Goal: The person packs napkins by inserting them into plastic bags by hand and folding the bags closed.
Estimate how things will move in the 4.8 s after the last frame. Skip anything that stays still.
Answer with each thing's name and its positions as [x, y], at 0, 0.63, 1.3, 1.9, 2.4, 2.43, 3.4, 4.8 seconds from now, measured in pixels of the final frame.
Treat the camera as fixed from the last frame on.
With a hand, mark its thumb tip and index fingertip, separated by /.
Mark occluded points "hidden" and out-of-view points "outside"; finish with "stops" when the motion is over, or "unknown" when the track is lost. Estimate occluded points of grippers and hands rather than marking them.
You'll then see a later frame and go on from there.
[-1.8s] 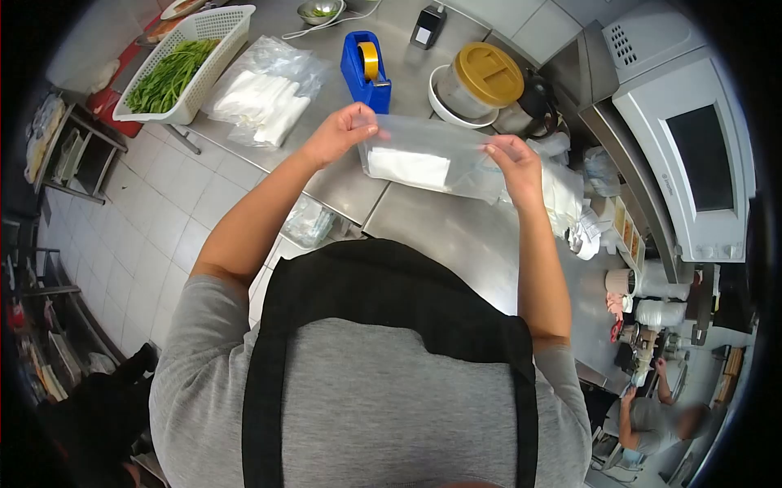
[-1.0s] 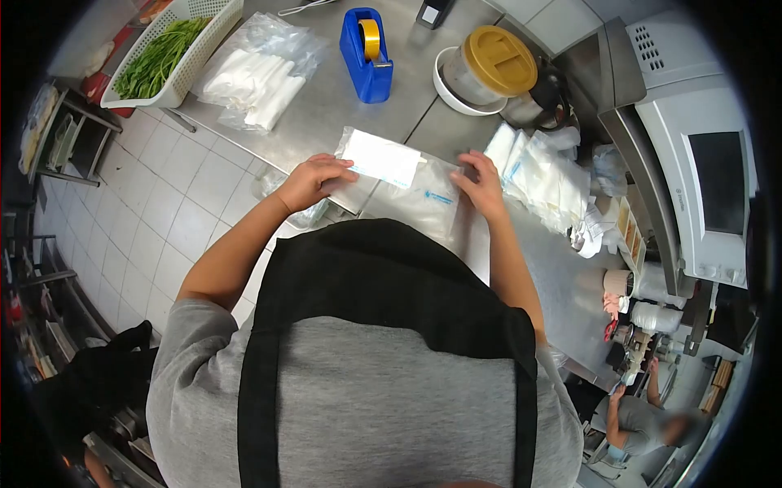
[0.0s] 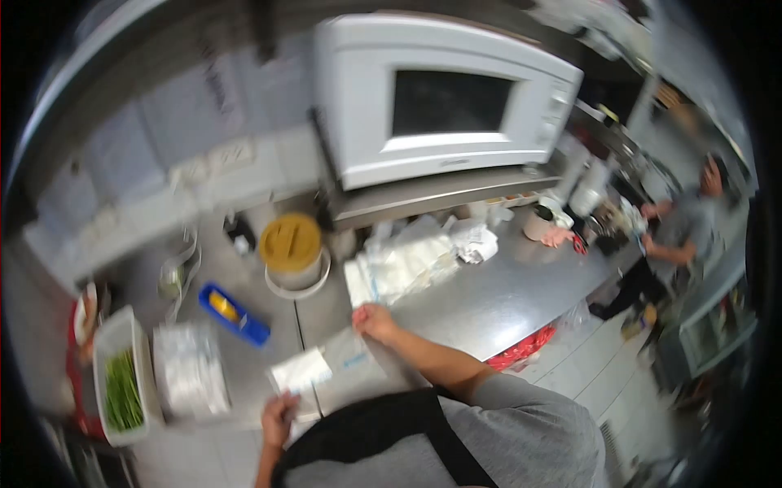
clear plastic bag with white napkin: [328, 368] [322, 369] [321, 370] [323, 367] [316, 363] [316, 363] [314, 360] [311, 376]
left hand: [297, 407]/[295, 399] [292, 412]/[290, 395] [301, 399]/[300, 387] [298, 393]/[293, 389] [279, 375]/[276, 376] [279, 374]/[276, 375] [293, 371]/[293, 360] [305, 361]/[298, 352]
right hand: [357, 326]/[355, 317] [447, 329]/[441, 326] [463, 347]/[454, 332] [371, 368]/[361, 357] [352, 341]/[360, 342] [351, 341]/[360, 342] [325, 331]/[325, 318] [339, 378]/[328, 374]

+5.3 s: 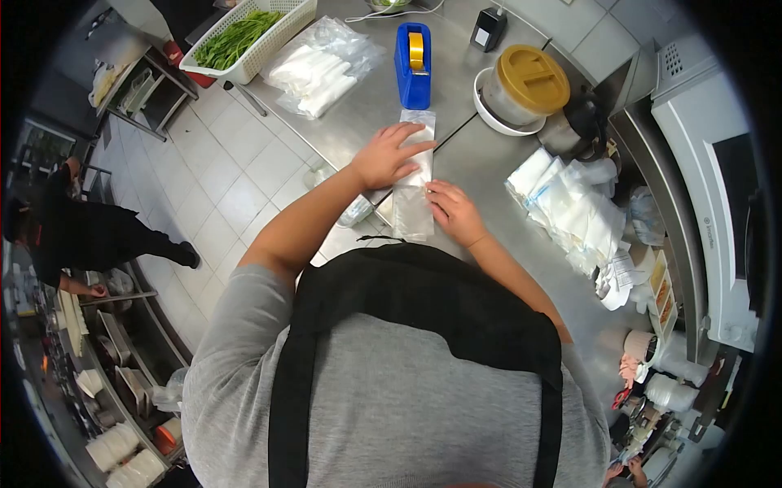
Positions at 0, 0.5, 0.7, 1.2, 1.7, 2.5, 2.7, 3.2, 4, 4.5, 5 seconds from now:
clear plastic bag with white napkin: [415, 172] [417, 168] [418, 154] [416, 153] [410, 146] [409, 147] [409, 147] [415, 144] [411, 157] [419, 160] [407, 156]
left hand: [414, 167]/[430, 151] [394, 215]/[413, 206] [398, 198]/[401, 192] [402, 160]/[392, 164] [397, 158]/[388, 156] [394, 157]/[386, 143] [395, 154]/[387, 136] [412, 146]/[402, 136] [420, 138]/[420, 131] [433, 143]/[430, 135] [398, 164]/[385, 102]
right hand: [432, 207]/[430, 197] [433, 210]/[431, 196] [428, 214]/[433, 190] [424, 174]/[431, 178] [413, 162]/[425, 159] [410, 164]/[429, 156] [410, 163]/[429, 159] [413, 163]/[426, 162] [423, 179]/[431, 178] [424, 173]/[431, 172] [418, 165]/[423, 165]

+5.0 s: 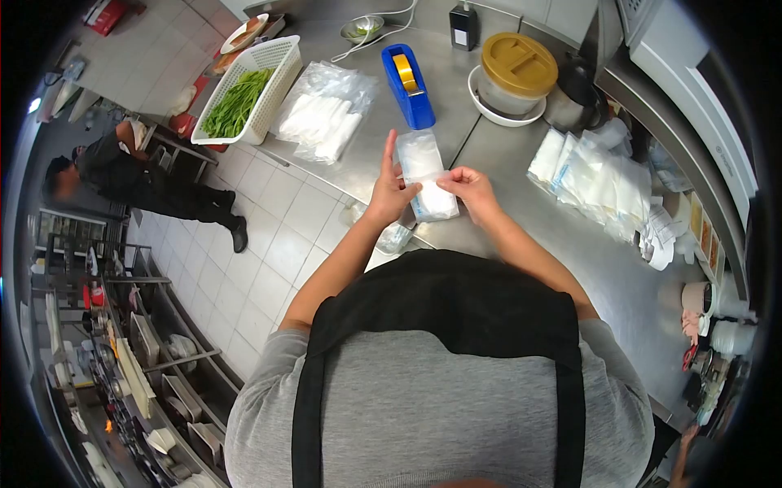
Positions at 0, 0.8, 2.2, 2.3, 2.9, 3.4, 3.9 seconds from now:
clear plastic bag with white napkin: [426, 177] [390, 170] [323, 173] [323, 170] [343, 161] [341, 182] [354, 188]
left hand: [419, 187]/[390, 133] [387, 185]/[378, 143] [329, 186]/[303, 152] [326, 184]/[299, 149] [335, 181]/[319, 135] [340, 195]/[317, 163] [349, 200]/[326, 167]
right hand: [439, 183]/[443, 181] [411, 101]/[418, 104] [435, 123]/[442, 125] [430, 124]/[439, 124] [368, 177]/[386, 163] [398, 163]/[407, 154] [373, 189]/[376, 178]

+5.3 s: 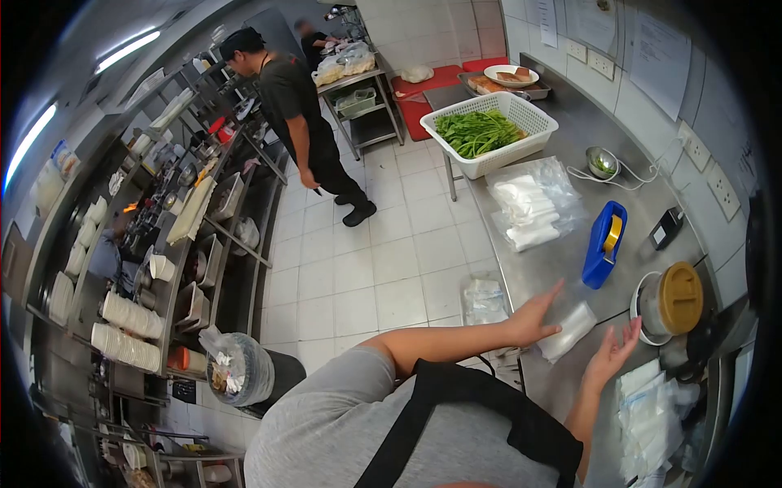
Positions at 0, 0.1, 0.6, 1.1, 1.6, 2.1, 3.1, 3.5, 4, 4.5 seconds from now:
clear plastic bag with white napkin: [567, 332] [570, 326] [558, 324] [562, 323] [568, 325] [573, 382] [665, 412] [654, 413] [655, 427] [655, 427]
left hand: [559, 330]/[565, 287] [573, 338]/[587, 304] [593, 450]/[616, 445] [467, 319]/[477, 315] [509, 327]/[519, 316] [566, 373]/[587, 369] [572, 348]/[587, 348] [543, 250]/[546, 247] [511, 170]/[512, 167] [525, 163]/[525, 159]
right hand: [610, 327]/[634, 318] [603, 325]/[605, 309] [498, 303]/[440, 310] [572, 348]/[565, 339] [547, 343]/[557, 330] [555, 402]/[565, 394] [665, 400]/[684, 398] [648, 399]/[665, 392] [584, 381]/[589, 375] [586, 376]/[591, 371]

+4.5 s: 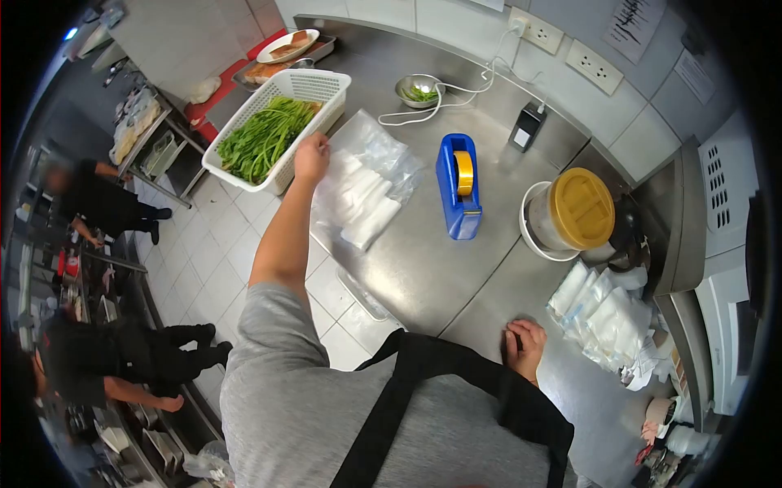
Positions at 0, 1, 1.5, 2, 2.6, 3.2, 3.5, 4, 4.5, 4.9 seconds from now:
clear plastic bag with white napkin: [337, 189] [465, 372] [473, 407] [483, 377] [462, 346] [449, 327] [450, 306] [442, 335] [453, 357] [477, 353]
left hand: [324, 148]/[323, 142] [420, 381]/[435, 383] [435, 397]/[458, 399] [437, 365]/[457, 365] [421, 333]/[430, 334] [406, 322]/[413, 322] [407, 321]/[415, 321] [401, 341]/[410, 341] [410, 360]/[422, 362] [444, 344]/[453, 339]
right hand: [509, 334]/[512, 328] [488, 365]/[495, 335] [518, 387]/[509, 385] [547, 357]/[547, 357] [549, 310]/[553, 278] [545, 308]/[554, 287] [521, 297]/[527, 269] [513, 290]/[508, 258] [515, 329]/[514, 306] [508, 350]/[510, 310]

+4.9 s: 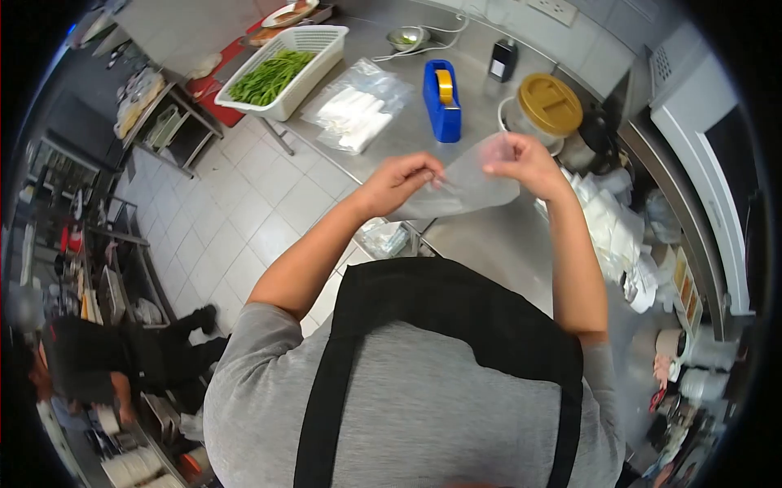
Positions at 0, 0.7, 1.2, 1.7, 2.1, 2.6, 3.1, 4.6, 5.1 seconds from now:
clear plastic bag with white napkin: [462, 185] [517, 196] [461, 204] [459, 192] [454, 186] [460, 187] [447, 203] [437, 174] [431, 168]
left hand: [430, 179]/[438, 175] [462, 170]/[465, 163] [405, 205]/[415, 196] [414, 167]/[410, 168] [426, 164]/[429, 153] [436, 175]/[449, 165] [442, 181]/[451, 171] [435, 193]/[425, 196] [430, 187]/[415, 182]
right hand: [489, 174]/[485, 143] [564, 188]/[561, 181] [498, 239]/[499, 232] [505, 200]/[510, 208] [503, 197]/[512, 203] [507, 193]/[513, 184] [480, 211]/[468, 200] [453, 195]/[459, 195] [443, 181]/[456, 178]

